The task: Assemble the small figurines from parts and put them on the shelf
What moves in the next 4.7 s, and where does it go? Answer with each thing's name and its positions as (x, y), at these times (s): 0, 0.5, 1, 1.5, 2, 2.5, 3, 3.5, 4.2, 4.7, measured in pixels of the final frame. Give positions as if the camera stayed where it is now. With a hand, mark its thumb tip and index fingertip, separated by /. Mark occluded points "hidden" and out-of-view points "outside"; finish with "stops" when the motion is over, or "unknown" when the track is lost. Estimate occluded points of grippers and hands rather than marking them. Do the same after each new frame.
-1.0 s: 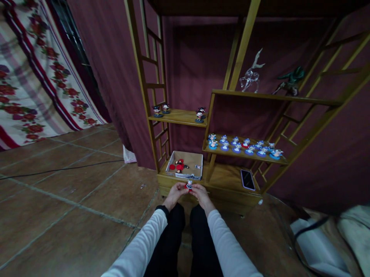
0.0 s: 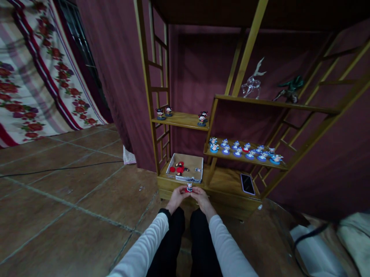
white cat-eared figurine on red base: (189, 188) (188, 189) (187, 189) (191, 189) (194, 190) (194, 190) (189, 187) (188, 187) (187, 188) (180, 161)
left hand: (192, 195)/(190, 189) (190, 195)/(190, 188) (191, 196)/(189, 190) (191, 196)/(194, 187) (188, 198)/(193, 187) (188, 197)/(194, 190) (192, 193)/(189, 186) (193, 193)/(189, 188) (191, 194)/(188, 189) (184, 165)/(179, 160)

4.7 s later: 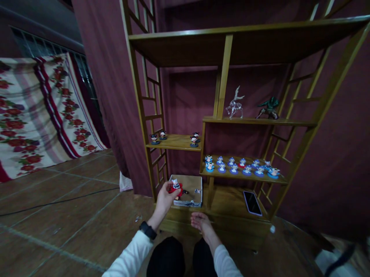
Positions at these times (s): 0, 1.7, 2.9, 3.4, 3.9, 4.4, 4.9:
white cat-eared figurine on red base: (176, 185) hidden (186, 138) stops
red round figurine base: (171, 193) (171, 193) (171, 193) (171, 193) (171, 193) (171, 193) (174, 186)
right hand: (193, 216)/(194, 215) (198, 213)/(197, 212) (197, 212)/(197, 213) (194, 194)/(191, 193) (186, 187)/(184, 187) (180, 189)/(179, 187) (192, 183)/(191, 181)

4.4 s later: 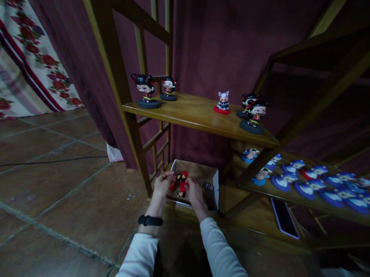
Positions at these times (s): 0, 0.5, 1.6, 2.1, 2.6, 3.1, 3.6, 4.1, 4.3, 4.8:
white cat-eared figurine body: (209, 187) hidden (202, 186) (201, 188) (200, 190) (200, 192) (202, 185) (200, 187) (199, 187) (196, 186)
red round figurine base: (172, 185) (177, 176) (195, 184) (196, 189) (194, 190) (193, 193) (196, 187) (195, 189) stops
left hand: (176, 175)/(174, 173) (176, 176)/(175, 175) (193, 185)/(192, 184) (197, 185)/(195, 187) (196, 186)/(193, 190) (196, 189)/(193, 191) (197, 189)/(195, 188) (196, 188)/(194, 189) (196, 190)/(193, 190) (193, 187)/(191, 188)
right hand: (187, 185)/(185, 182) (206, 178)/(203, 175) (203, 189)/(204, 185) (203, 189)/(201, 185) (201, 192)/(198, 188) (200, 194)/(196, 189) (201, 188)/(200, 182) (199, 190)/(198, 183) stops

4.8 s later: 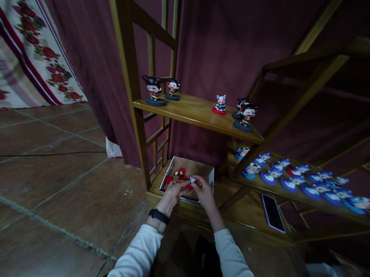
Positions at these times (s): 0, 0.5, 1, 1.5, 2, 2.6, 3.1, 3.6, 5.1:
white cat-eared figurine body: (193, 180) (192, 182) (193, 184) (192, 192) (194, 242) (202, 254) (206, 251) (206, 252) (194, 239)
red round figurine base: (189, 185) (193, 185) (193, 188) (191, 202) (194, 256) (199, 264) (201, 244) (201, 245) (193, 251)
left hand: (190, 181)/(188, 182) (191, 184)/(191, 181) (193, 182)/(191, 181) (190, 194)/(189, 191) (199, 259)/(197, 241) (206, 273)/(205, 249) (194, 267)/(204, 245) (195, 268)/(205, 248) (194, 246)/(192, 235)
right hand: (194, 184)/(193, 177) (199, 183)/(197, 178) (197, 186)/(197, 182) (197, 198)/(195, 193) (202, 253)/(198, 240) (209, 267)/(206, 246) (205, 258)/(207, 238) (206, 256)/(207, 237) (199, 251)/(200, 242)

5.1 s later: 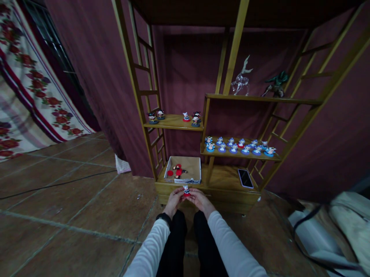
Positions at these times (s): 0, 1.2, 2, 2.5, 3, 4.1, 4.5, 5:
white cat-eared figurine body: (186, 189) (191, 190) (195, 193) (190, 190) stops

